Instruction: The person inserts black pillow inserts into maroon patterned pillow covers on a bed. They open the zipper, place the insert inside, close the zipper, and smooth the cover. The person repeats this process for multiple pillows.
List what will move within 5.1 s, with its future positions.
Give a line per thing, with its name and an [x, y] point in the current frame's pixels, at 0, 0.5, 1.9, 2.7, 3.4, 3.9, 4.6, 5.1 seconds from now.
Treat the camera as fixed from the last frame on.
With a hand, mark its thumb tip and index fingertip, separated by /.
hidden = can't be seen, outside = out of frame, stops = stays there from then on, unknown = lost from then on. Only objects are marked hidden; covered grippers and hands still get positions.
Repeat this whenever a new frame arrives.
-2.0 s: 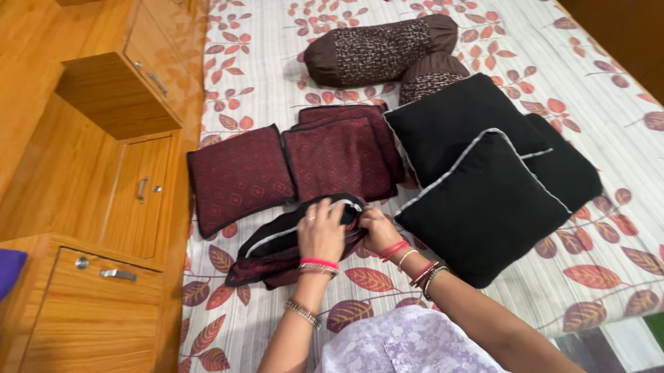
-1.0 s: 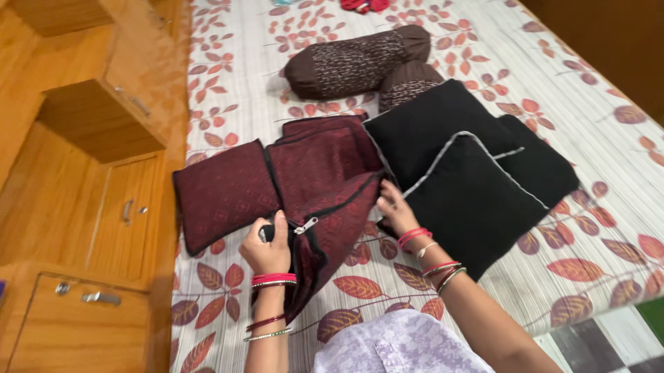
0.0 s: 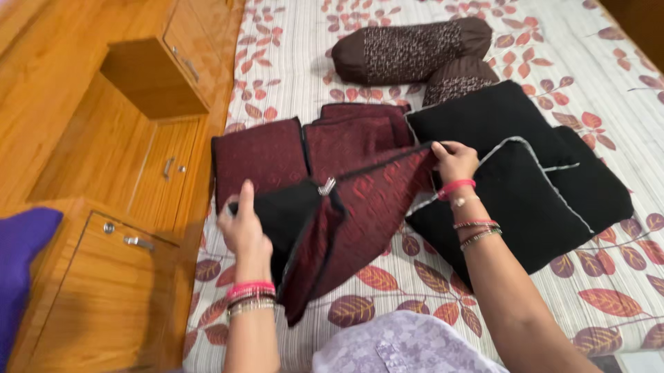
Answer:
maroon patterned pillow cover: [358, 216] [322, 203] [339, 201] [346, 236] [389, 221] [347, 218] stops
black pillow insert: [278, 220] [257, 189] [278, 203] [294, 270] [296, 265] [278, 240] [279, 235] [270, 213]
left hand: [246, 191]/[249, 203] [262, 244]/[256, 246] [294, 200]/[292, 209] [308, 265]/[280, 259] [254, 276]/[238, 269] [270, 272]/[243, 265] [287, 271]/[281, 285] [261, 235]/[257, 228]
right hand: [433, 144]/[436, 143] [383, 205]/[387, 202] [387, 174]/[393, 185] [383, 188]/[392, 171] [445, 164]/[453, 160] [389, 209]/[395, 199] [365, 240]/[382, 238] [376, 228]/[379, 230]

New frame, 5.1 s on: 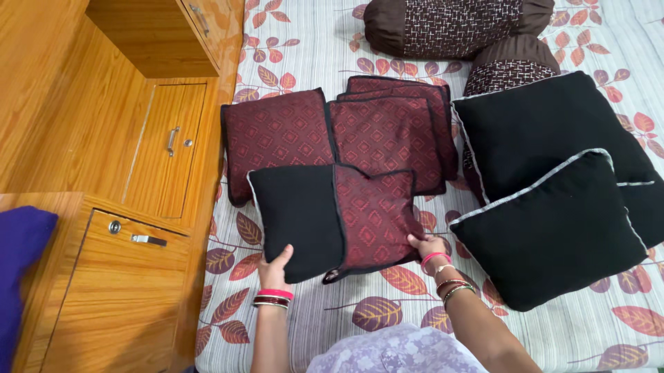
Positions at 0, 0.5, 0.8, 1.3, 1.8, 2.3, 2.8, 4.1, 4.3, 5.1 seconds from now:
maroon patterned pillow cover: [377, 220] [388, 245] [388, 245] [377, 244] [416, 224] [395, 278] [434, 286] [428, 291] [426, 292] [427, 285]
black pillow insert: [299, 220] [291, 248] [249, 231] [256, 259] stops
left hand: [290, 246]/[282, 236] [247, 258]/[238, 242] [216, 266]/[196, 253] [333, 303]/[326, 300] [374, 253]/[398, 246] [359, 213]/[356, 203] [405, 221]/[408, 227] [420, 240]/[418, 254] [415, 240]/[407, 258] [445, 260]/[442, 248]
right hand: [408, 234]/[410, 236] [437, 244]/[450, 246] [445, 248]/[448, 255] [417, 218]/[410, 218] [464, 212]/[454, 195] [455, 297]/[459, 295] [436, 267]/[438, 242] [436, 250]/[440, 241] [439, 249]/[443, 240] [444, 242]/[442, 241]

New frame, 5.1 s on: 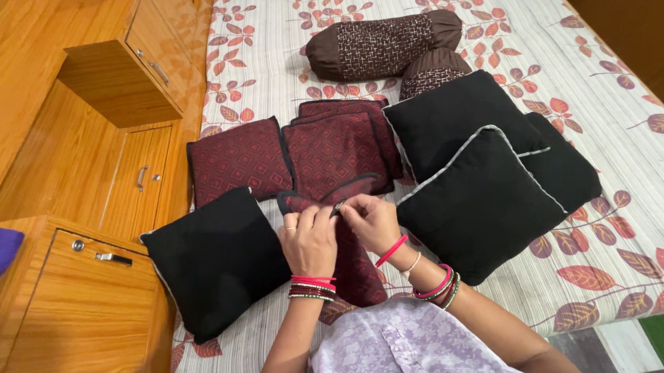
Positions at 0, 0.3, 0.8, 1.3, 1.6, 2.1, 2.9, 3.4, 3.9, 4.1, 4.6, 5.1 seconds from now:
maroon patterned pillow cover: [349, 254] [334, 242] [360, 236] [364, 233] [353, 220] [370, 239] [362, 244] [326, 104] [310, 136] stops
black pillow insert: [215, 262] [215, 262] [215, 262] [215, 262] [215, 262] [215, 262] [215, 262] [215, 262] [215, 262] [217, 262] [221, 262] [266, 228]
left hand: [335, 216]/[329, 206] [310, 219]/[308, 218] [346, 209]/[341, 213] [348, 211]/[341, 210] [342, 217]/[330, 208] [346, 225]/[327, 197] [324, 256]/[318, 249] [248, 114]/[251, 106] [268, 267]/[252, 251] [224, 287]/[195, 280] [196, 290]/[185, 298] [231, 261]/[236, 273]
right hand: [343, 207]/[345, 208] [356, 199]/[362, 199] [359, 204]/[362, 202] [356, 205]/[359, 202] [380, 178]/[382, 178] [370, 188]/[373, 191] [377, 208]/[378, 212] [405, 61]/[400, 58] [361, 216]/[362, 215] [326, 247]/[329, 238] [284, 282]/[299, 272] [308, 225]/[312, 211]

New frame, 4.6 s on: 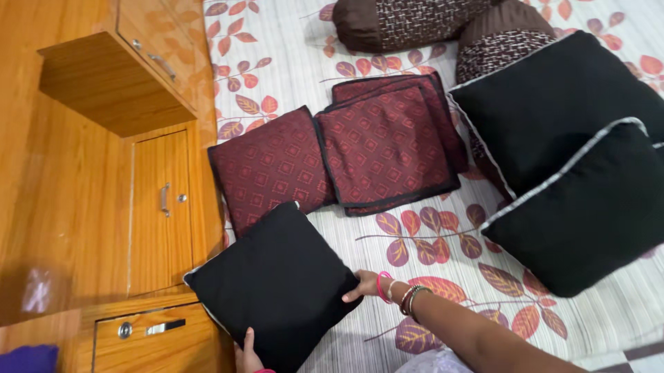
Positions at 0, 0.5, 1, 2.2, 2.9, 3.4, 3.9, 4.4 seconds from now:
black pillow insert: [272, 285] [326, 250] [467, 109] [446, 114] stops
maroon patterned pillow cover: [272, 168] [272, 168] [272, 168] [272, 168] [271, 157] [300, 219] [426, 289] [458, 324]
left hand: [249, 320]/[235, 324] [286, 286]/[289, 294] [392, 193]/[370, 179] [257, 249]/[268, 250] [235, 203]/[237, 201] [221, 218]/[230, 219] [345, 300]/[336, 287] [393, 271]/[381, 279]
right hand: [345, 300]/[353, 280] [383, 248]/[381, 227] [553, 155]/[560, 111] [364, 204]/[365, 197] [355, 216]/[356, 203] [384, 219]/[380, 206] [403, 227]/[396, 215] [429, 264]/[431, 251]

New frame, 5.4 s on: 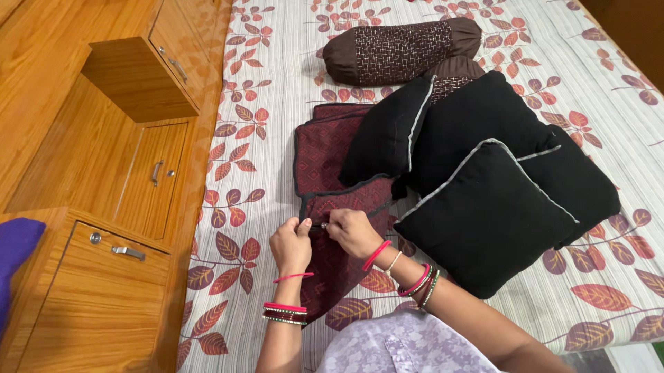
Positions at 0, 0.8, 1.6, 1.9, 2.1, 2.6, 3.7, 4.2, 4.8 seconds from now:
maroon patterned pillow cover: [334, 249] [333, 242] [311, 260] [308, 261] [306, 263] [304, 263] [302, 269] [290, 275] [297, 275]
black pillow insert: hidden hidden hidden hidden hidden hidden [330, 253] [336, 265] [330, 276]
left hand: [308, 219]/[301, 228] [324, 230]/[320, 220] [323, 268]/[311, 256] [310, 263]/[303, 263] [314, 268]/[301, 260] [316, 260]/[313, 259] [321, 246]/[312, 239] [329, 216]/[327, 212] [316, 225]/[316, 216]
right hand: [330, 225]/[334, 228] [336, 229]/[336, 232] [329, 263]/[331, 262] [336, 251]/[342, 252] [337, 255]/[343, 254] [361, 239]/[368, 240] [338, 262]/[342, 229] [345, 277]/[334, 245] [347, 278]/[344, 262]

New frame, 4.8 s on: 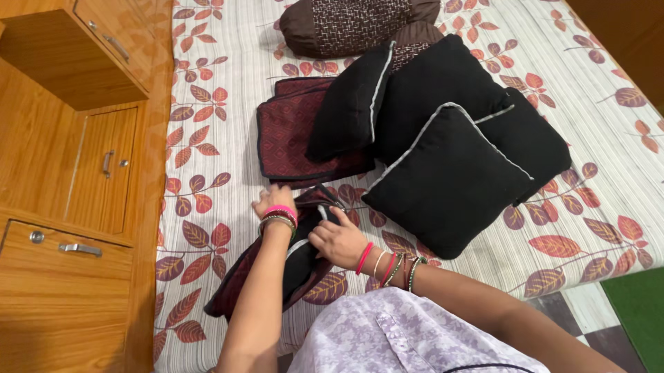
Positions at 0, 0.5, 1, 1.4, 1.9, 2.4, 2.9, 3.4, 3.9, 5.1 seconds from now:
maroon patterned pillow cover: [270, 257] [259, 274] [265, 269] [276, 270] [284, 267] [279, 263] [266, 266] [309, 226] [297, 214] [278, 218]
black pillow insert: [301, 254] [298, 281] [297, 268] [267, 254] [279, 247] [272, 246] [244, 257] [234, 246] [209, 247] [213, 228]
left hand: [285, 204]/[284, 195] [304, 212]/[305, 197] [282, 222]/[278, 216] [195, 267]/[195, 261] [215, 259]/[209, 250] [318, 240]/[297, 213] [320, 226]/[303, 208] [287, 206]/[262, 211] [218, 228]/[194, 245] [230, 257]/[216, 259]
right hand: [319, 254]/[314, 238] [306, 275]/[303, 263] [316, 268]/[316, 246] [309, 246]/[312, 223] [325, 243]/[327, 214] [340, 231]/[335, 201] [339, 199]/[318, 195] [321, 212]/[318, 178] [369, 155]/[359, 149] [334, 211]/[337, 205]

